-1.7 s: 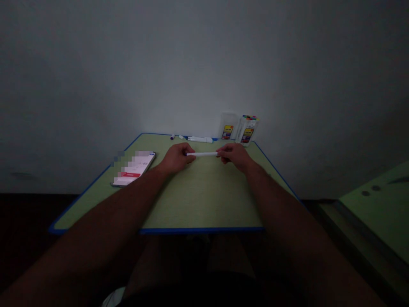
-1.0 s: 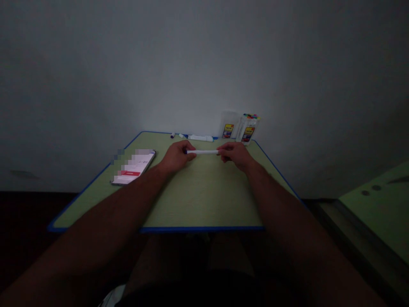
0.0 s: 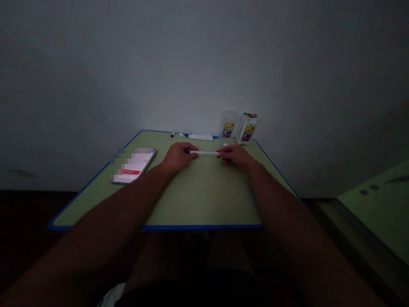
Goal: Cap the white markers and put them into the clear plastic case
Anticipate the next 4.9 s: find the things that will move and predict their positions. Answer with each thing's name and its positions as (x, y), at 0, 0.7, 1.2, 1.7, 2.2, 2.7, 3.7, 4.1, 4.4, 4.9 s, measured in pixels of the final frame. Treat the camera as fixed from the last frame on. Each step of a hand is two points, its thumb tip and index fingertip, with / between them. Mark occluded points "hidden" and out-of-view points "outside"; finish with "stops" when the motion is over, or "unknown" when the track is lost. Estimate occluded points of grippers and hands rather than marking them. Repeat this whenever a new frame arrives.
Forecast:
right hand: (218, 155)/(217, 154) (217, 152)/(218, 152) (216, 151)/(218, 150) (215, 150)/(217, 150) (215, 151)/(217, 151) (215, 151)/(216, 151) (217, 150)/(220, 145) (218, 149)/(222, 144) (219, 148)/(222, 143) (222, 141)/(224, 141)

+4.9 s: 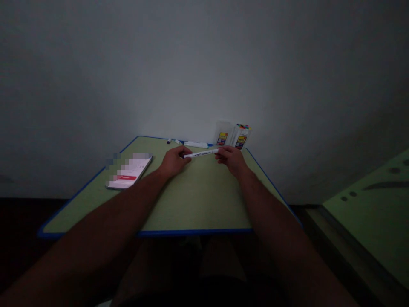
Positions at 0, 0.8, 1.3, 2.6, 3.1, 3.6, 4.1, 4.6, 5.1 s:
white marker with purple ends: (202, 153) (234, 120) (234, 119) (217, 131) stops
left hand: (190, 159)/(191, 155) (195, 169)/(192, 161) (195, 169)/(192, 161) (196, 170)/(193, 163) (196, 170)/(193, 163) (196, 170)/(193, 163) (196, 169)/(192, 163) (191, 165)/(190, 162) (191, 165)/(189, 160)
right hand: (217, 150)/(218, 149) (250, 116)/(253, 116) (244, 111)/(244, 110) (223, 120)/(224, 120) (223, 122)/(225, 119) (225, 121)/(223, 121) (230, 130)/(229, 132) (223, 153)/(224, 152) (215, 157)/(214, 156)

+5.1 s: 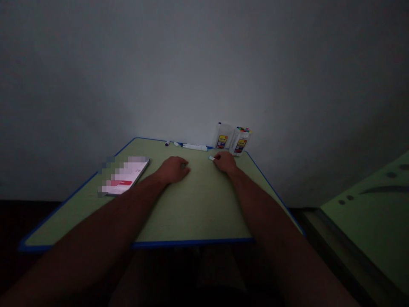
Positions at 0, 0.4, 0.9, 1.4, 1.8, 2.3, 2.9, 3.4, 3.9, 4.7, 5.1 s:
white marker with light blue end: (196, 148) (196, 148) (196, 148) (193, 147) (198, 152) (211, 162) (215, 162) stops
white marker cap with light blue tip: (212, 159) (198, 162) (193, 165) stops
right hand: (214, 160)/(214, 159) (202, 164)/(201, 162) (209, 157)/(206, 154) (205, 152)/(200, 147) (207, 155)/(207, 156) (215, 165)/(217, 169) (214, 164)/(217, 166) (213, 164)/(215, 167) stops

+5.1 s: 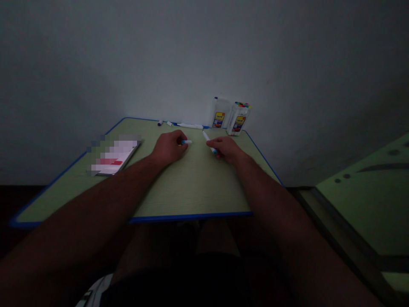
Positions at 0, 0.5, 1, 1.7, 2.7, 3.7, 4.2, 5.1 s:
white marker with light blue end: (210, 142) (209, 143) (208, 143) (204, 142) (200, 145) (200, 145) (201, 144) (196, 140)
white marker cap with light blue tip: (187, 142) (187, 142) (186, 140) (178, 136) (182, 140) (186, 141) (187, 141) (178, 140)
left hand: (186, 145)/(186, 142) (186, 145)/(186, 142) (185, 144)/(185, 141) (179, 141)/(177, 136) (184, 145)/(183, 139) (189, 145)/(186, 140) (190, 145)/(187, 140) (180, 144)/(180, 141)
right hand: (205, 143)/(208, 145) (205, 143)/(208, 146) (205, 144)/(208, 146) (210, 145)/(211, 147) (207, 149)/(209, 151) (207, 148)/(207, 148) (207, 148)/(207, 147) (201, 145)/(201, 137)

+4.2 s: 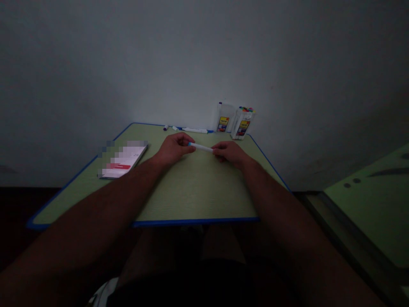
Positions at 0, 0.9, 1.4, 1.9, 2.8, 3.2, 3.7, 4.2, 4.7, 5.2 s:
white marker cap with light blue tip: (192, 145) (184, 145) (184, 144) (184, 143) (185, 142) (184, 141) (186, 143) (187, 144) hidden hidden
left hand: (196, 149)/(193, 144) (186, 148)/(185, 145) (187, 147)/(186, 145) (188, 147)/(186, 144) (187, 146)/(187, 143) (185, 144)/(186, 141) (188, 145)/(187, 142) (187, 147)/(186, 144) (189, 149)/(187, 147) (189, 151)/(188, 149)
right hand: (212, 152)/(212, 151) (206, 149)/(206, 141) (211, 142)/(210, 141) (212, 142)/(214, 142) (217, 143)/(218, 139) (221, 142)/(221, 139) (219, 143)/(219, 140) (218, 144)/(219, 142) stops

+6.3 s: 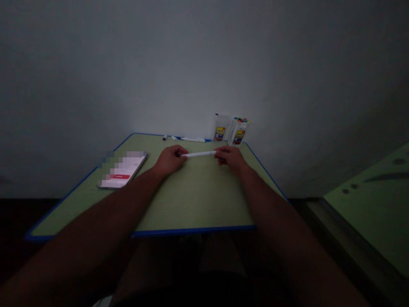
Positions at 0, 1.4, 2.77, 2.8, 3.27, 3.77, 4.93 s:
white marker with light blue end: (201, 153) (234, 106) (220, 127) stops
left hand: (187, 158)/(187, 155) (192, 165)/(189, 156) stops
right hand: (215, 153)/(215, 151) (250, 97)/(253, 95) (226, 119)/(225, 117) unknown

